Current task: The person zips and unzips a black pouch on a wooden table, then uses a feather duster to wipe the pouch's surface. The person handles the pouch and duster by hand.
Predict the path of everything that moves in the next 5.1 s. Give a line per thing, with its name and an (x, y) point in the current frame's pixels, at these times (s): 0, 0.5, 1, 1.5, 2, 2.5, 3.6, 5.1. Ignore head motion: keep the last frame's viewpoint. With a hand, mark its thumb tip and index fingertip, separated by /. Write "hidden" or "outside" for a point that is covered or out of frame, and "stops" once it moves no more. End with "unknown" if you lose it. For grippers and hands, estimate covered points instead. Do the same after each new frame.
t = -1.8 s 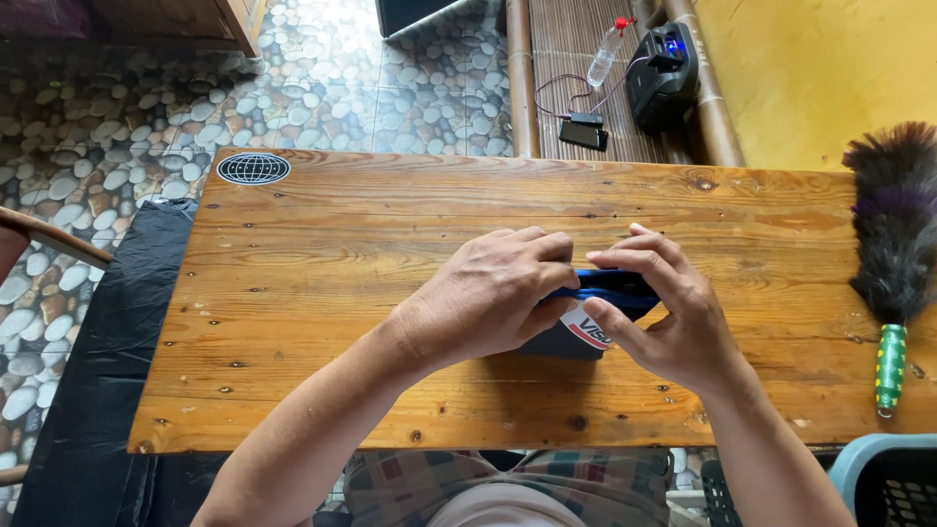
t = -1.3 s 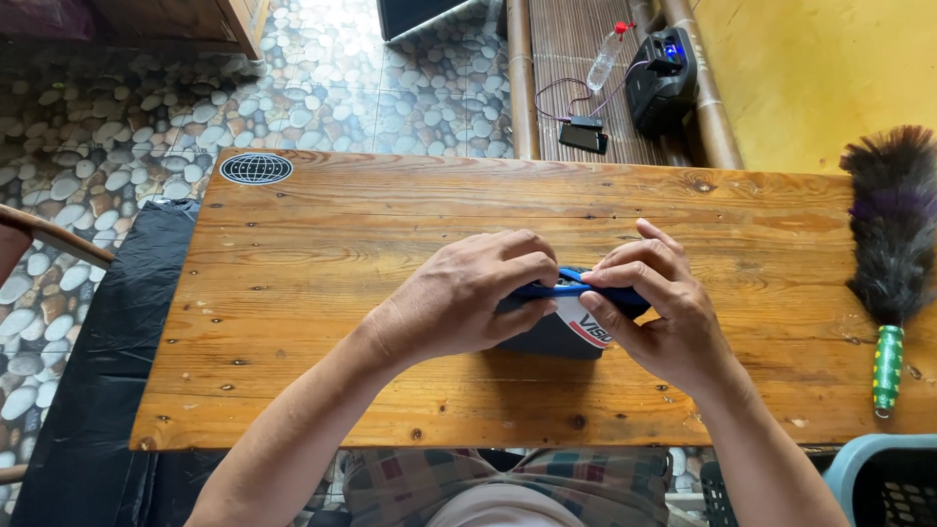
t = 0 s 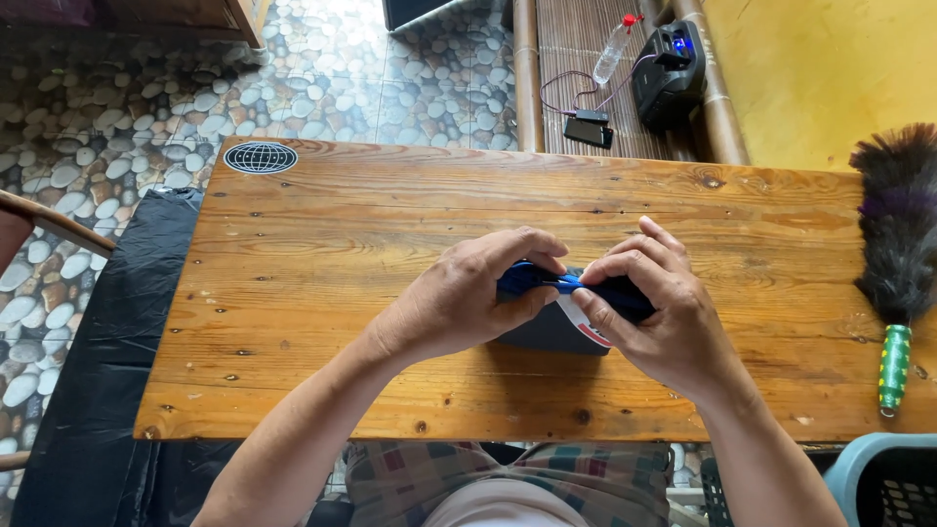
left hand: (552, 290)/(562, 260) (553, 291)/(542, 271) (554, 299)/(550, 271) (559, 303)/(546, 277) (556, 303)/(538, 281) (541, 291)/(528, 265) (551, 298)/(537, 284) (549, 296)/(535, 290)
right hand: (576, 302)/(586, 284) (574, 301)/(588, 276) (565, 297)/(566, 283) (565, 300)/(562, 282) (560, 293)/(562, 283) (560, 294)/(563, 284) (555, 296)/(563, 285) (557, 295)/(556, 265)

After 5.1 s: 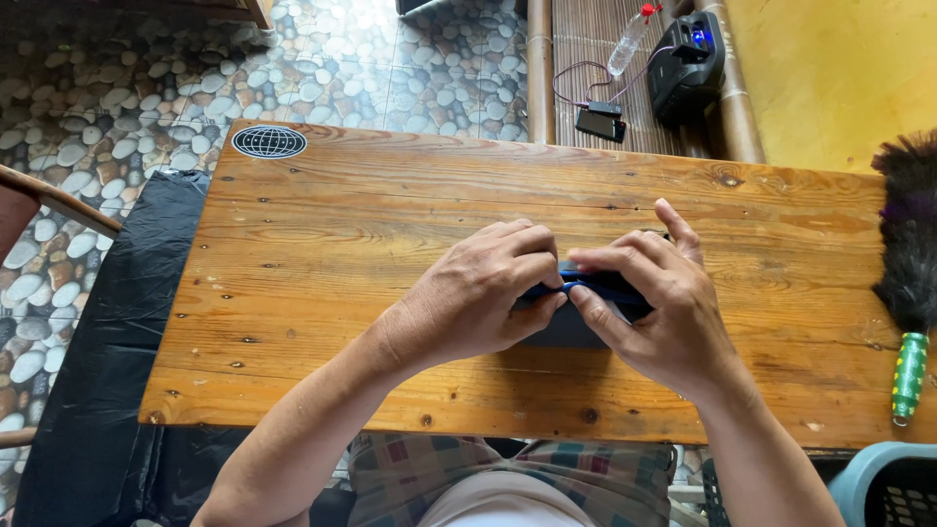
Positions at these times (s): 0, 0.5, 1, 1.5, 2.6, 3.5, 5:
left hand: (564, 294)/(550, 286) (555, 288)/(560, 263) (553, 280)/(559, 260) (541, 288)/(538, 256) (513, 278)/(523, 264) (510, 284)/(527, 258) (540, 295)/(536, 252)

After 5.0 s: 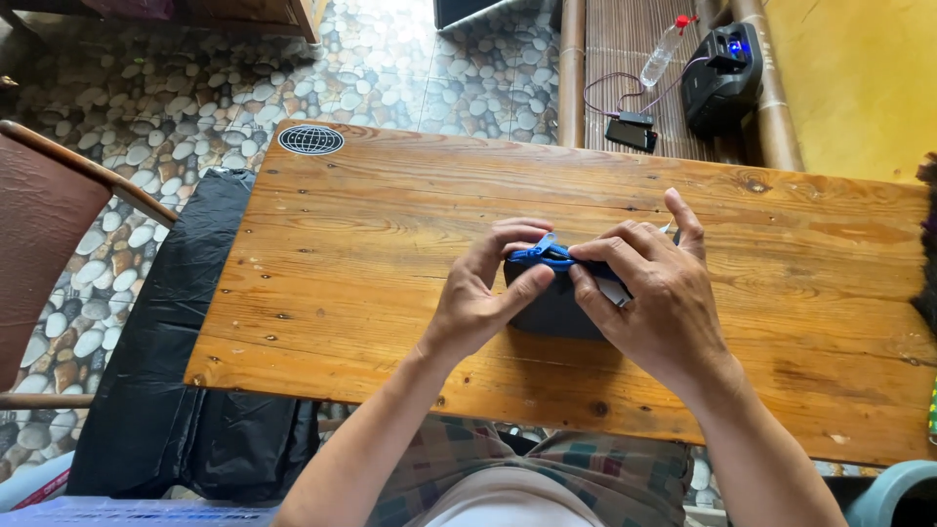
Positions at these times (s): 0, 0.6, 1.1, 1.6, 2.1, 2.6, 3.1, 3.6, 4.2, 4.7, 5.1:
left hand: (546, 275)/(545, 237) (554, 271)/(554, 253) (554, 269)/(555, 251) (549, 274)/(554, 251) (546, 275)/(552, 247) (545, 272)/(550, 240) (522, 267)/(530, 240) (570, 280)/(558, 262) (570, 283)/(553, 271) (569, 278)/(554, 267) (568, 278)/(568, 257)
right hand: (574, 268)/(573, 256) (569, 269)/(574, 254) (548, 260)/(560, 255) (546, 272)/(555, 257) (543, 259)/(527, 252) (576, 241)/(552, 241) (590, 289)/(592, 264) (590, 297)/(585, 270) (602, 308)/(612, 253) (591, 298)/(595, 262) (594, 298)/(595, 277)

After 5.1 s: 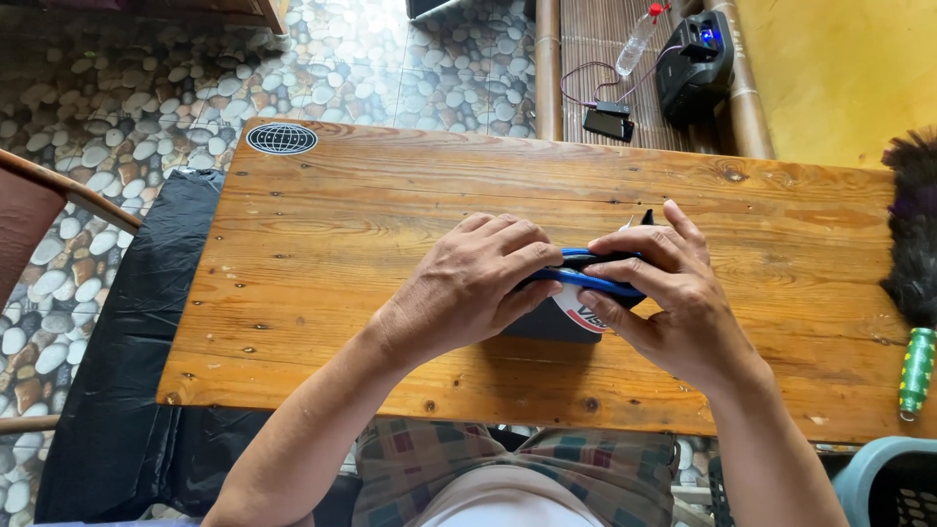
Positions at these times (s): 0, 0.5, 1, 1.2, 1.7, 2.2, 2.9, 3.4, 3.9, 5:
left hand: (560, 282)/(559, 260) (563, 284)/(548, 273) (562, 289)/(553, 267) (558, 284)/(549, 268) (558, 284)/(548, 266) (559, 278)/(567, 250) (566, 289)/(541, 271) (564, 281)/(544, 277) (559, 285)/(577, 249) (549, 296)/(541, 257)
right hand: (586, 300)/(586, 278) (581, 300)/(586, 260) (584, 300)/(581, 273) (583, 300)/(580, 273) (577, 280)/(585, 283) (578, 277)/(586, 273) (578, 276)/(589, 278) (577, 277)/(580, 264) (572, 289)/(575, 265) (565, 282)/(567, 272)

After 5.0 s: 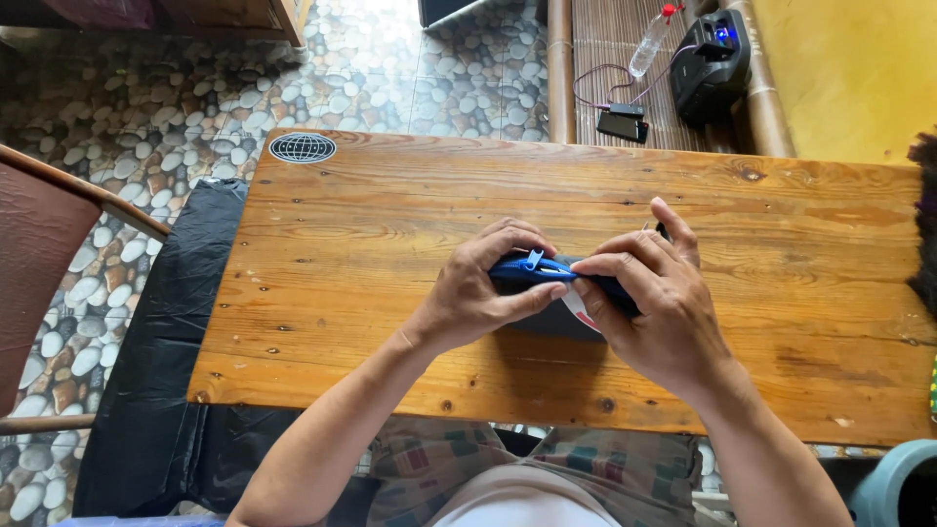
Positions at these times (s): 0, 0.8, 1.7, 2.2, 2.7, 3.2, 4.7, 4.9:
left hand: (559, 294)/(552, 256) (566, 276)/(556, 261) (570, 282)/(555, 269) (569, 292)/(541, 272) (560, 278)/(560, 267) (569, 274)/(551, 274) (540, 288)/(541, 244) (524, 273)/(524, 258)

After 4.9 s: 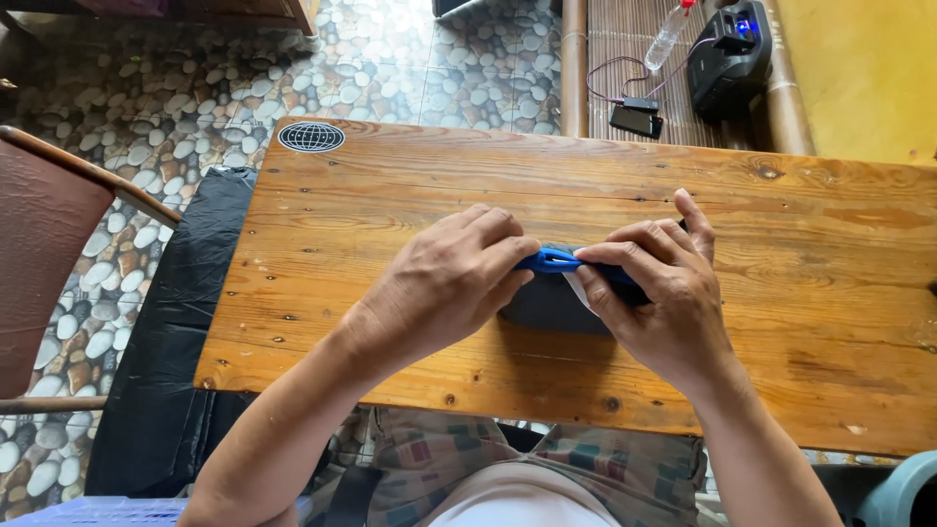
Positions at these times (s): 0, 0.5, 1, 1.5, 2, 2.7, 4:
black pouch with blue zipper: (562, 291) (566, 293) (565, 294) (562, 292) (566, 298) (584, 289) (609, 304)
left hand: (531, 268)/(532, 252) (511, 260)/(532, 241) (515, 271)/(537, 244) (518, 254)/(550, 245) (555, 248)/(575, 243) (569, 243)/(577, 242) (635, 300)/(619, 277)
right hand: (577, 271)/(580, 261) (577, 271)/(579, 261) (576, 271)/(581, 261) (575, 267)/(581, 254) (575, 272)/(585, 251) (635, 301)/(663, 256) (647, 308)/(655, 282)

